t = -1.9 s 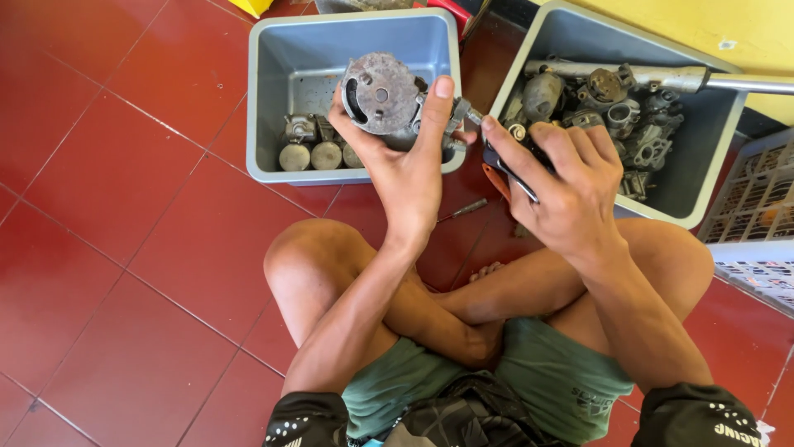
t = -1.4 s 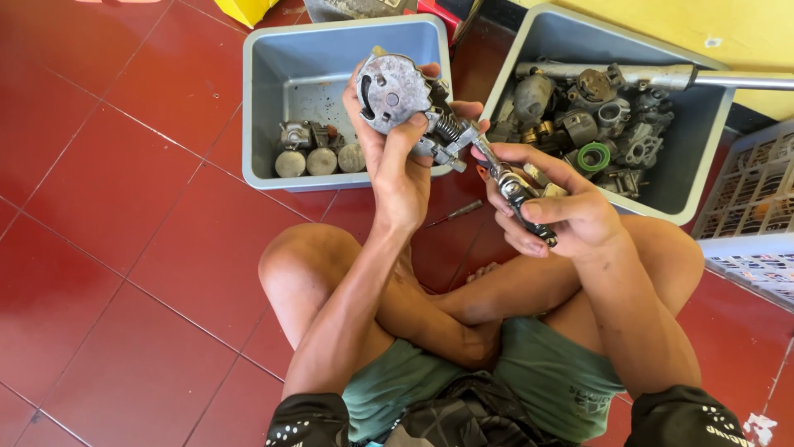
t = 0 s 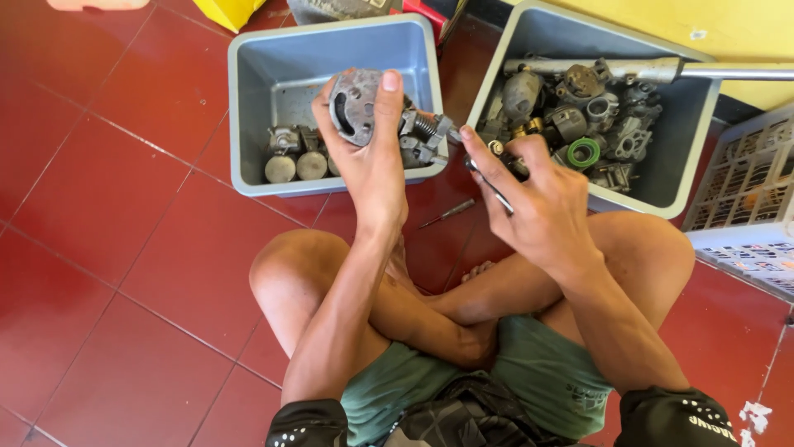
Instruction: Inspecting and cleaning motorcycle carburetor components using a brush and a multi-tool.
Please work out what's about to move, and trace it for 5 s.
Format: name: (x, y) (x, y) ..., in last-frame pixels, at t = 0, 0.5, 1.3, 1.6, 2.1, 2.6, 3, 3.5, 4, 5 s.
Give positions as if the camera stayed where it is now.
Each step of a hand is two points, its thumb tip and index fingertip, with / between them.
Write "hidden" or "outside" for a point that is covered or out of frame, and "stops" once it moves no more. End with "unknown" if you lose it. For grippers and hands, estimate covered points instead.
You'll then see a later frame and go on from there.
black and silver folding multi-tool: (496, 174) (511, 204) (490, 184) (499, 185) (503, 199) (490, 197) (494, 187) (501, 194) (505, 199) (507, 201)
left hand: (389, 87)/(360, 78) (371, 80)/(361, 77) (394, 66)/(371, 90) (376, 72)/(353, 92) (380, 70)/(367, 85) (379, 79)/(368, 88) (374, 65)/(358, 84) (368, 75)/(367, 94) (365, 84)/(372, 86) (368, 79)/(360, 88)
right hand: (485, 168)/(465, 133) (509, 204)/(469, 138) (472, 190)/(454, 143) (472, 212)/(472, 127) (496, 194)/(467, 137) (460, 211)/(457, 146) (475, 204)/(468, 141) (499, 183)/(461, 131) (510, 177)/(457, 147) (504, 188)/(466, 142)

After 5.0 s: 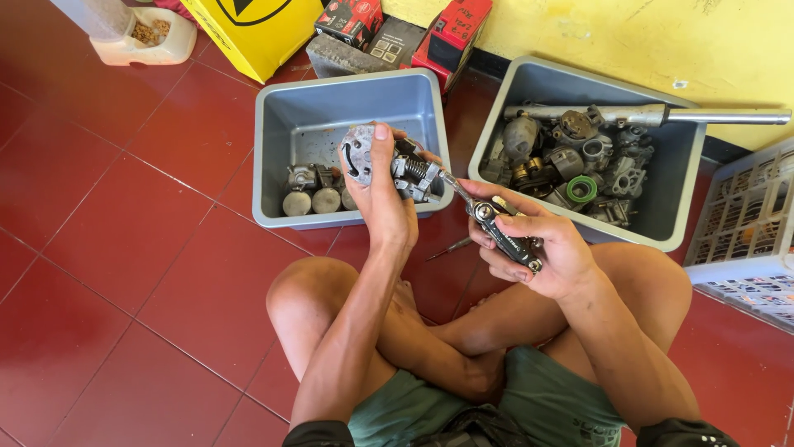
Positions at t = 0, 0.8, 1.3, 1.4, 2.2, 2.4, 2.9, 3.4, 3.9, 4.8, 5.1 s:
grey metal carburetor: (385, 161) (390, 162) (391, 157) (390, 159) (379, 163) (380, 165) (381, 169) (380, 170) (372, 164) stops
black and silver folding multi-tool: (506, 232) (497, 234) (493, 220) (496, 211) (510, 173) (511, 165) (510, 172) (505, 186) (493, 177) (488, 172) (494, 169)
left hand: (380, 125)/(373, 132) (387, 125)/(375, 137) (402, 123)/(380, 135) (394, 124)/(376, 137) (365, 139)/(345, 142) (369, 139)/(348, 143) (367, 141)/(355, 147) (363, 139)/(350, 142) (347, 133)/(334, 140) (334, 130)/(330, 140) (336, 130)/(331, 140)
right hand: (503, 221)/(467, 179) (489, 241)/(472, 189) (478, 213)/(470, 182) (470, 216)/(488, 162) (534, 183)/(527, 148) (535, 176)/(523, 136) (517, 194)/(529, 167) (538, 163)/(507, 164) (542, 160)/(504, 236) (507, 179)/(496, 158) (524, 193)/(526, 120)

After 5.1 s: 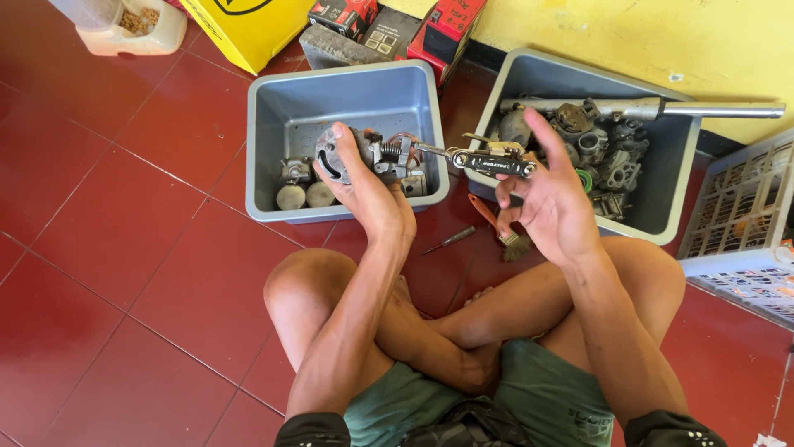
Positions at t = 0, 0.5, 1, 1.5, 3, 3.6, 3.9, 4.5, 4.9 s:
black and silver folding multi-tool: (494, 160) (479, 172) (482, 161) (491, 170) (488, 162) stops
left hand: (332, 119)/(327, 130) (327, 121)/(320, 134) (324, 120)/(319, 132) (335, 118)/(333, 131) (324, 121)/(332, 134) (325, 118)/(330, 132) (321, 121)/(320, 132) (338, 129)/(314, 126) (351, 141)/(314, 131)
right hand: (524, 185)/(527, 111) (487, 196)/(499, 171) (492, 181)/(492, 146) (529, 151)/(501, 210) (516, 197)/(515, 141) (519, 182)/(515, 139) (514, 181)/(510, 140) (500, 184)/(494, 146) (499, 181)/(506, 140)

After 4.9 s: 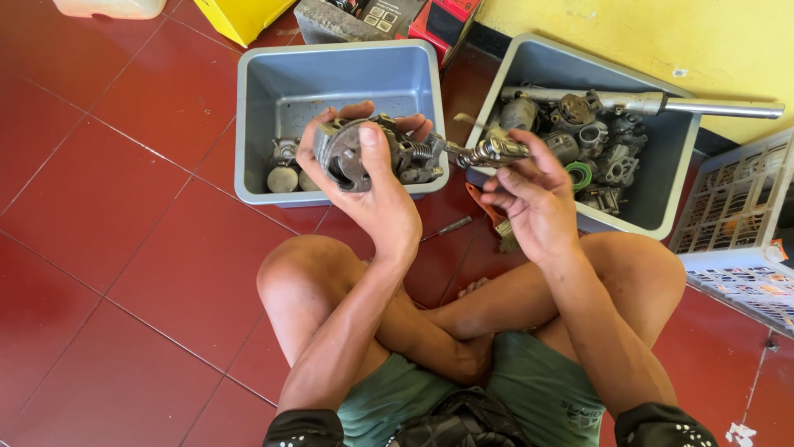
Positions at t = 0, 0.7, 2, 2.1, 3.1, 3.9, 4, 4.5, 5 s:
grey metal carburetor: (370, 153) (367, 144) (361, 143) stops
black and silver folding multi-tool: (494, 151) (501, 153) (491, 161) (491, 161) (494, 158) (492, 164) (491, 163) (484, 165) (497, 170)
left hand: (365, 126)/(323, 113) (330, 108)/(322, 120) (323, 106)/(320, 121) (322, 107)/(319, 122) (328, 108)/(320, 117) (328, 108)/(318, 118) (322, 106)/(318, 118) (320, 105)/(316, 117) (334, 115)/(332, 113)
right hand: (505, 174)/(515, 132) (545, 152)/(517, 136) (507, 185)/(511, 143) (503, 183)/(501, 152) (527, 168)/(518, 136) (536, 172)/(500, 165) (516, 184)/(508, 141) (528, 163)/(489, 181) (549, 163)/(560, 106)

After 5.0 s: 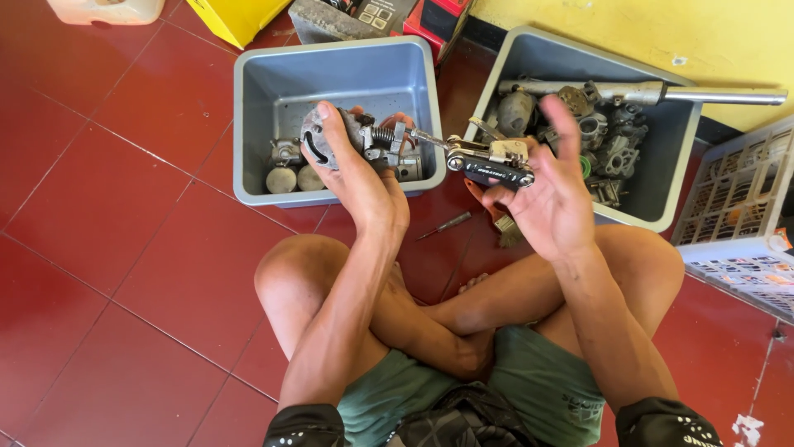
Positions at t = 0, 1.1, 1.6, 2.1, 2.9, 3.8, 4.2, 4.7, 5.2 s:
black and silver folding multi-tool: (490, 164) (492, 153) (492, 165) (478, 168) (488, 162) (482, 161) (484, 163) (474, 166) (491, 175)
left hand: (325, 113)/(324, 111) (319, 104)/(314, 115) (320, 101)/(316, 111) (306, 103)/(309, 114) (319, 102)/(309, 112) (319, 105)/(312, 114) (318, 107)/(308, 115) (303, 107)/(306, 121) (322, 102)/(320, 113)
right hand: (541, 156)/(552, 98) (504, 176)/(514, 134) (537, 144)/(472, 186) (536, 151)/(484, 148) (554, 135)/(478, 200) (494, 177)/(493, 153) (568, 134)/(473, 195) (479, 204)/(501, 137) (497, 180)/(512, 158)

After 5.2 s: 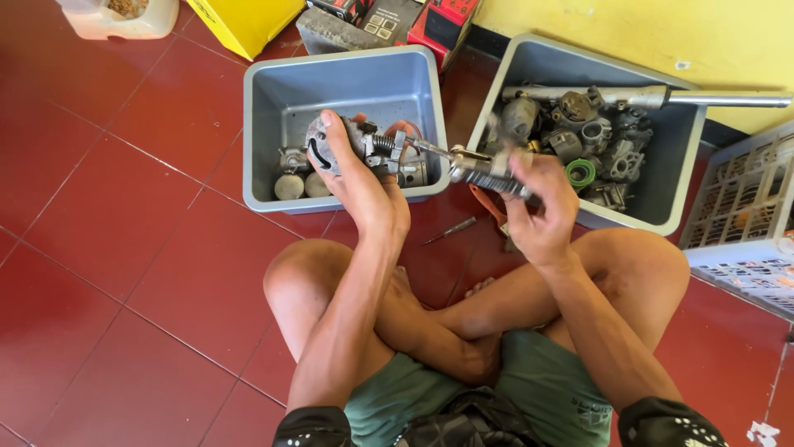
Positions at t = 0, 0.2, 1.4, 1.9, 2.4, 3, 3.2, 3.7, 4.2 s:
grey metal carburetor: (354, 148) (353, 147) (388, 144) (407, 146) (424, 153) (422, 160) (416, 160) (422, 162) (414, 161)
black and silver folding multi-tool: (490, 176) (485, 183) (576, 135) (501, 231) (502, 229) (508, 216) (507, 214) (504, 223) (502, 209)
left hand: (322, 108)/(321, 119) (321, 109)/(320, 121) (348, 104)/(375, 117) (409, 108)/(397, 108) (437, 120)/(412, 108) (418, 127)/(406, 124) (410, 127)/(397, 127) (422, 128)/(407, 124) (406, 125)/(396, 128)
right hand: (496, 181)/(511, 159) (489, 195)/(499, 175) (604, 129)/(558, 138) (494, 183)/(462, 204) (494, 179)/(478, 191) (482, 185)/(485, 179) (478, 186)/(483, 184) (492, 172)/(479, 184) (479, 166)/(472, 177)

